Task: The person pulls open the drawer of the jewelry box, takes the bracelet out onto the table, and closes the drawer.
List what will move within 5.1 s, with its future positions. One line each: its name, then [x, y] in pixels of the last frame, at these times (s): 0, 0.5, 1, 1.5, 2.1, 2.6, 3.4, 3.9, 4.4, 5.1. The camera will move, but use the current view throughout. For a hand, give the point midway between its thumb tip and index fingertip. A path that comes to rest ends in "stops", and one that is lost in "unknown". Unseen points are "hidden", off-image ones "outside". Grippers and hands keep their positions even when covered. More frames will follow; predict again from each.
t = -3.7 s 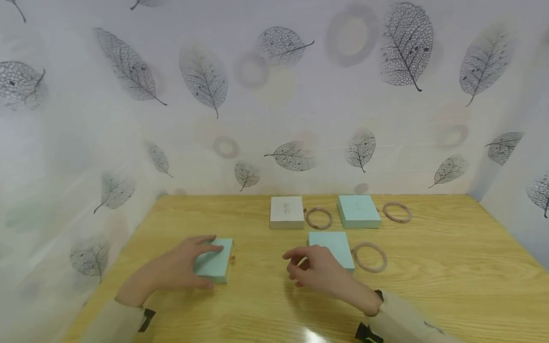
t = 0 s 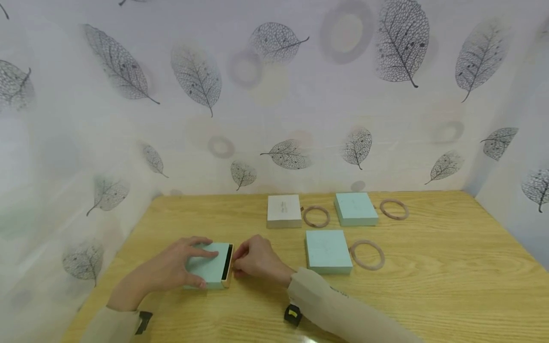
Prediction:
mint green jewelry box with sliding drawer: [210, 265] [211, 264] [212, 265] [214, 265] [218, 264] [221, 265] [225, 265] [208, 260] [202, 258] [202, 258]
left hand: [213, 272] [213, 272] [213, 272] [213, 273] [213, 273] [213, 273] [212, 273] [195, 268] [191, 266] [191, 266]
right hand: [233, 267] [238, 268] [242, 268] [250, 270] [258, 270] [265, 268] [270, 269] [253, 266] [245, 250] [235, 249]

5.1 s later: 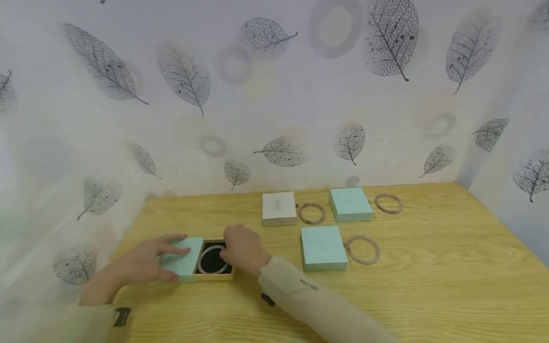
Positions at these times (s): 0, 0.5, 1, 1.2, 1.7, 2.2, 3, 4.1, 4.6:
pale translucent bangle bracelet: [214, 260] [212, 258] [220, 252] [224, 249] [244, 243] [264, 247] [274, 254] stops
right hand: [230, 249] [224, 252] [228, 242] [233, 239] [251, 232] [269, 236] [282, 244] stops

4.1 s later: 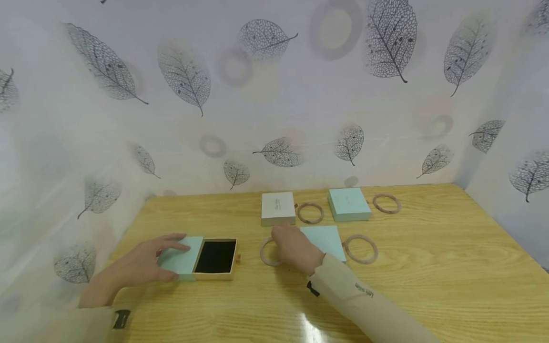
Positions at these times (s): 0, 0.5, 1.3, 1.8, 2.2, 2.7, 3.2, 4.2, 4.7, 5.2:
right hand: [280, 247] [280, 247] [280, 246] [256, 249] [240, 253] [238, 253] [237, 249] [231, 250] stops

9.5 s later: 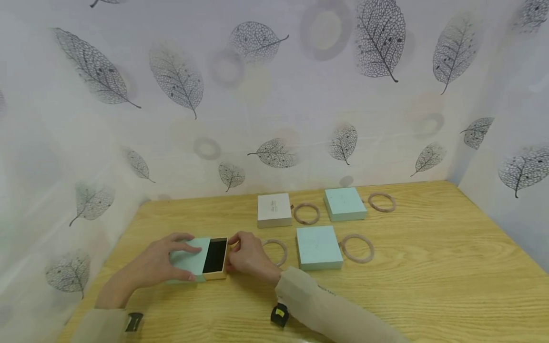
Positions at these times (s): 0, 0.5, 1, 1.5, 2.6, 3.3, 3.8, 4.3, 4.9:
right hand: [229, 252] [227, 252] [226, 253] [225, 253] [222, 253] [221, 253] [219, 253] stops

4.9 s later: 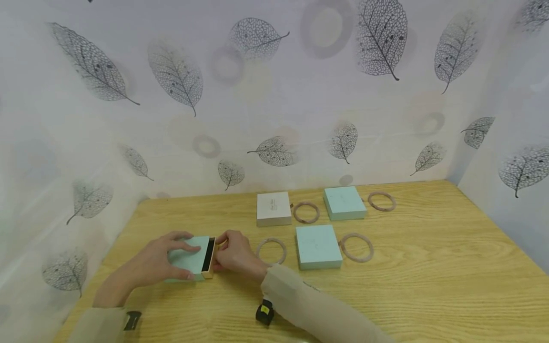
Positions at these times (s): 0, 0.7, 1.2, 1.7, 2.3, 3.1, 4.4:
mint green jewelry box with sliding drawer: [191, 258] [191, 258] [189, 257] [189, 257] [188, 257] [195, 260] [225, 253]
left hand: [197, 264] [197, 264] [197, 264] [197, 264] [197, 264] [204, 266] [233, 260]
right hand: [215, 251] [212, 252] [209, 252] [208, 252] [207, 251] [226, 250] [341, 218]

